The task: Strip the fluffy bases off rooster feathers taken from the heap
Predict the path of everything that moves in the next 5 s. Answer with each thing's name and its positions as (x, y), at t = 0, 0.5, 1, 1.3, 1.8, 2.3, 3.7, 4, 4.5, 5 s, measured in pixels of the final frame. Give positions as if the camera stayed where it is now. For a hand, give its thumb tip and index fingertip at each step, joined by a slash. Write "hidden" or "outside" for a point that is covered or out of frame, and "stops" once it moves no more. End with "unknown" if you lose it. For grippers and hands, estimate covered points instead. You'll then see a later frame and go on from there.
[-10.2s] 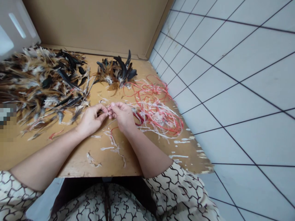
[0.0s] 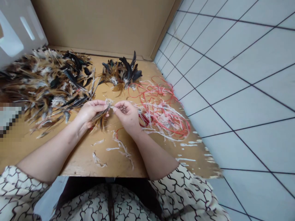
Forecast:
small bunch of brown feathers: (101, 116) (100, 115) (102, 116) (104, 116) (102, 115) (103, 116) (114, 125) (114, 125) (113, 127) (107, 130)
left hand: (109, 107)/(107, 104) (109, 107)/(107, 104) (108, 108)/(107, 105) (109, 109)/(110, 106) (107, 107)/(108, 104) (108, 109)/(109, 104) (115, 111)/(113, 109) (112, 108)/(111, 109) (109, 111)/(111, 113) (108, 115)/(109, 117)
right hand: (112, 108)/(115, 106) (111, 108)/(107, 111) (112, 107)/(111, 114) (115, 103)/(113, 108) (112, 107)/(112, 106) (114, 105)/(111, 107) (112, 108)/(113, 114) (111, 108)/(114, 114) (108, 112)/(113, 118) (106, 116)/(106, 120)

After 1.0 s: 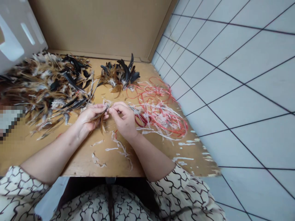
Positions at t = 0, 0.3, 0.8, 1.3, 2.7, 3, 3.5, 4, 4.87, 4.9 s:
small bunch of brown feathers: (101, 117) (102, 117) (101, 116) (101, 117) (112, 126) (112, 126) (111, 128) (106, 131) (104, 126) (104, 126)
left hand: (106, 109)/(106, 106) (107, 110)/(108, 107) (106, 108)/(106, 105) (107, 110)/(107, 105) (113, 111)/(111, 110) (111, 109)/(109, 110) (107, 112)/(109, 114) (106, 116)/(107, 118) (109, 111)/(106, 114) (109, 111)/(107, 113)
right hand: (110, 108)/(110, 115) (113, 104)/(111, 109) (110, 108)/(110, 107) (113, 106)/(110, 108) (110, 109)/(112, 114) (110, 109)/(112, 115) (106, 113)/(111, 118) (104, 117)/(105, 121) (107, 112)/(108, 117) (107, 112)/(108, 116)

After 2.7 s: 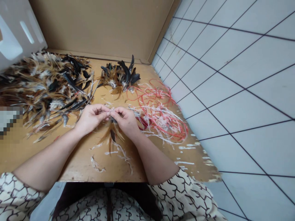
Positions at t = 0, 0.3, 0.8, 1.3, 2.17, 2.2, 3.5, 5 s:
small bunch of brown feathers: (112, 129) (112, 129) (111, 131) (105, 133) (103, 129) (103, 129) (112, 128) (107, 129)
left hand: (113, 114)/(111, 113) (111, 112)/(109, 112) (107, 115)/(109, 117) (106, 118)/(107, 121) (109, 113)/(106, 116) (109, 113)/(106, 116) (109, 117)/(109, 113) (109, 112)/(106, 114)
right hand: (110, 111)/(111, 117) (110, 112)/(112, 117) (106, 115)/(111, 121) (104, 119)/(104, 123) (107, 115)/(107, 120) (107, 114)/(107, 119) (108, 113)/(108, 115) (110, 115)/(110, 118)

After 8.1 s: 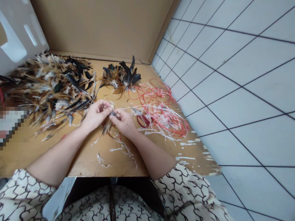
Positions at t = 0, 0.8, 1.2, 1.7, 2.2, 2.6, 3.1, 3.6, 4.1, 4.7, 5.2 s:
small bunch of brown feathers: (108, 123) (115, 107) (109, 100) (120, 84) (123, 81) hidden hidden hidden hidden hidden hidden
long black feather: hidden hidden hidden hidden hidden hidden hidden (75, 108) (73, 108) (94, 75) (116, 87)
left hand: (115, 109)/(110, 108) (110, 109)/(106, 108) (101, 99)/(101, 99) (118, 86)/(119, 88) (122, 83)/(119, 79) (120, 85)/(121, 81) (71, 96)/(72, 95) (62, 113)/(64, 112) (60, 116)/(60, 116) (95, 98)/(90, 96) (120, 108)/(112, 107)
right hand: (109, 116)/(112, 117) (122, 107)/(123, 106) (129, 103)/(130, 104) (127, 104)/(128, 106) (125, 106)/(125, 108) (123, 106)/(124, 107) (121, 105)/(123, 107) (118, 107)/(120, 109) (116, 107)/(119, 109) (112, 110)/(113, 112) (112, 110)/(114, 115)

